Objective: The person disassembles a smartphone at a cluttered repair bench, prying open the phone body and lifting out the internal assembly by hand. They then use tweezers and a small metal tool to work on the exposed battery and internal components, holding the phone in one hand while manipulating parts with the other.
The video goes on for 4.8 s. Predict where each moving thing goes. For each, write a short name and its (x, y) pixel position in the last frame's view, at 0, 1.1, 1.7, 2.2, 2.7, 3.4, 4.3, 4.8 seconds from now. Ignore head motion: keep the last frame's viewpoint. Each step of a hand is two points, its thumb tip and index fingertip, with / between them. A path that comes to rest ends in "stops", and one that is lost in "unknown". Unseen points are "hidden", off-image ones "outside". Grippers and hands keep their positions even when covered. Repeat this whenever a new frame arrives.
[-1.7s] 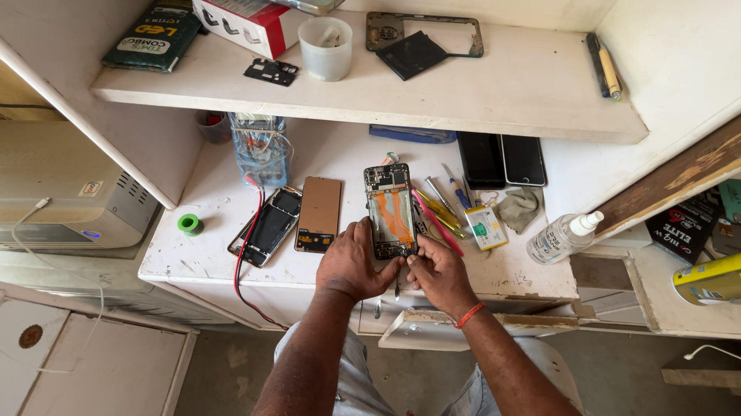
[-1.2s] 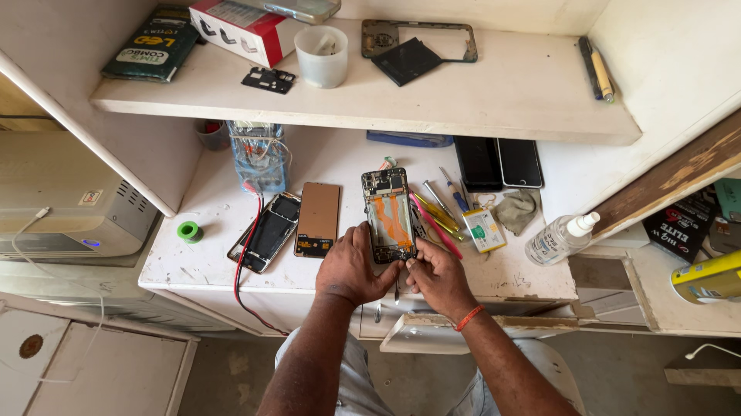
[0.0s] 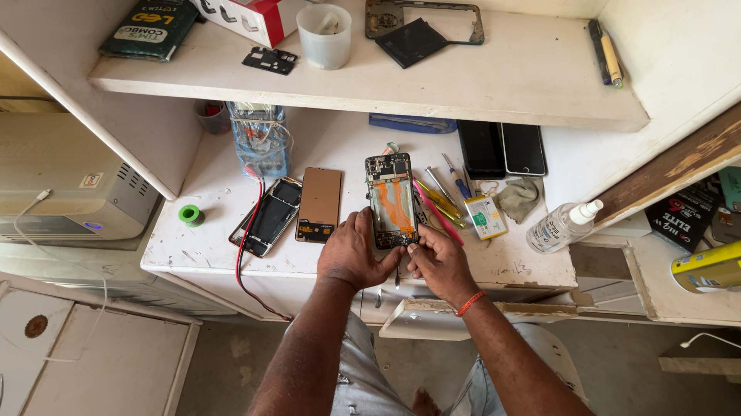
left hand: (398, 252)/(364, 210) (388, 238)/(366, 218) (389, 239)/(364, 228) (388, 236)/(364, 228) (386, 232)/(366, 228) (374, 231)/(365, 229) (374, 234)/(367, 228) (379, 229)/(368, 227)

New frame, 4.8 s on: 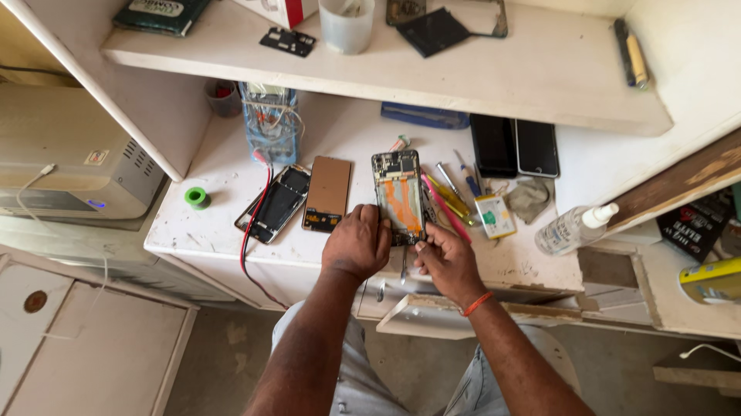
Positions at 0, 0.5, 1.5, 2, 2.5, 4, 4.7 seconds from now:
left hand: (385, 223)/(374, 220) (385, 217)/(377, 218) (383, 228)/(372, 220) (395, 237)/(372, 218) (398, 233)/(371, 221) stops

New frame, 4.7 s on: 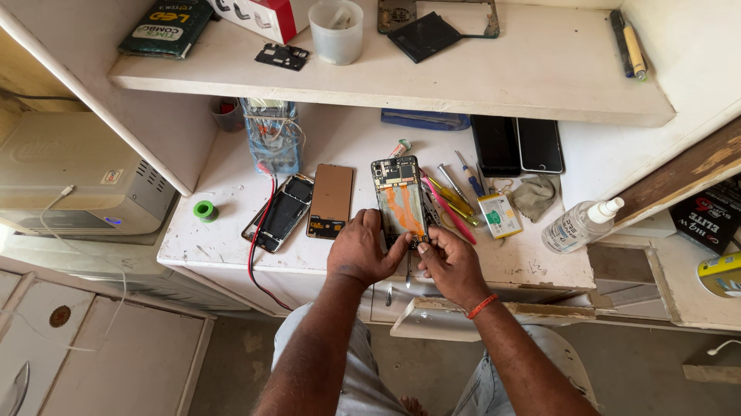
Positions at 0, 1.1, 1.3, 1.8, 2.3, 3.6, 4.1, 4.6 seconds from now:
opened smartphone chassis with orange flex cables: (399, 202) (398, 201) (398, 201) (399, 201) (397, 199) (362, 204) (365, 205) (359, 210)
white phone battery with yellow edges: (499, 216) (499, 216) (499, 216) (499, 216) (499, 216) hidden (492, 203) (454, 203)
left hand: (409, 237)/(375, 228) (407, 236)/(373, 227) (407, 236)/(374, 226) (409, 239)/(380, 210) (408, 229)/(367, 190) (322, 192)/(380, 193) (329, 190)/(384, 195) (336, 194)/(379, 192)
right hand: (420, 246)/(414, 239) (419, 245)/(414, 236) (419, 244)/(414, 236) (421, 245)/(415, 234) (414, 260)/(415, 241) (482, 220)/(496, 195) (495, 219)/(498, 191) (456, 212)/(463, 185)

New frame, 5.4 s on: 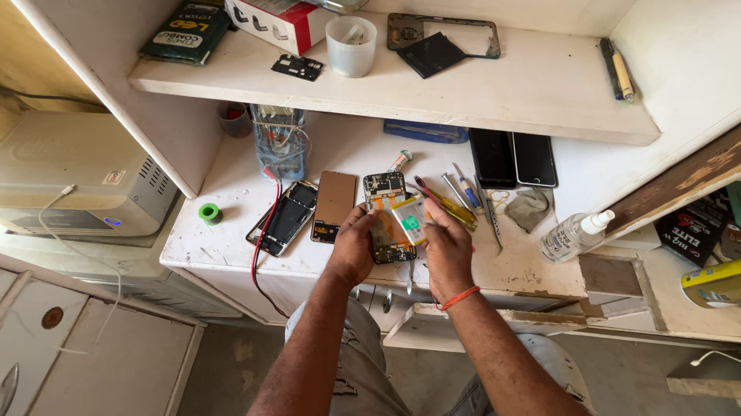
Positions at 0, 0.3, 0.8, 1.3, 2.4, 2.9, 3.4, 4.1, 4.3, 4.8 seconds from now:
white phone battery with yellow edges: (413, 221) (403, 215) (392, 217) (387, 216) (388, 215) (393, 223) stops
left hand: (372, 211)/(382, 203) (371, 212)/(382, 200) (373, 211)/(382, 200) (369, 209)/(377, 198) (393, 225)/(392, 206) (398, 231)/(398, 214) stops
right hand: (425, 221)/(426, 198) (412, 223)/(416, 203) (401, 222)/(410, 203) (395, 228)/(404, 210) (398, 231)/(406, 212) (407, 203)/(408, 202) stops

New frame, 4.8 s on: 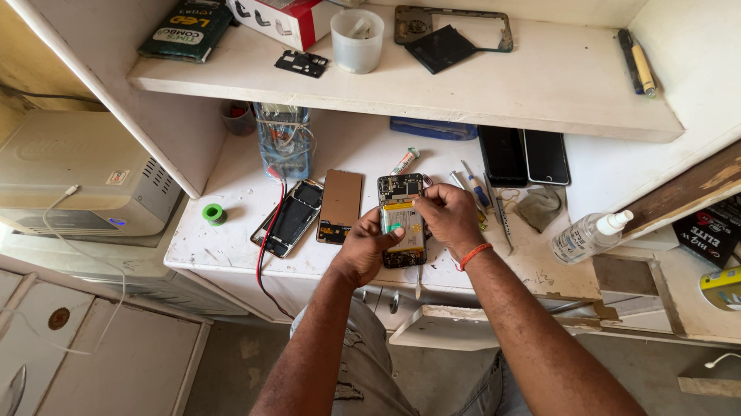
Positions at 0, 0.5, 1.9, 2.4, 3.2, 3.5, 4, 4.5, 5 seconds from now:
opened smartphone chassis with orange flex cables: (402, 221) (391, 212) (379, 233) (386, 242) stops
left hand: (404, 232)/(405, 212) (394, 223)/(393, 202) (363, 212)/(364, 212) (371, 214)/(372, 212) stops
right hand: (416, 201)/(417, 204) (410, 212)/(421, 195) (384, 256)/(391, 234) (393, 233)/(392, 231) stops

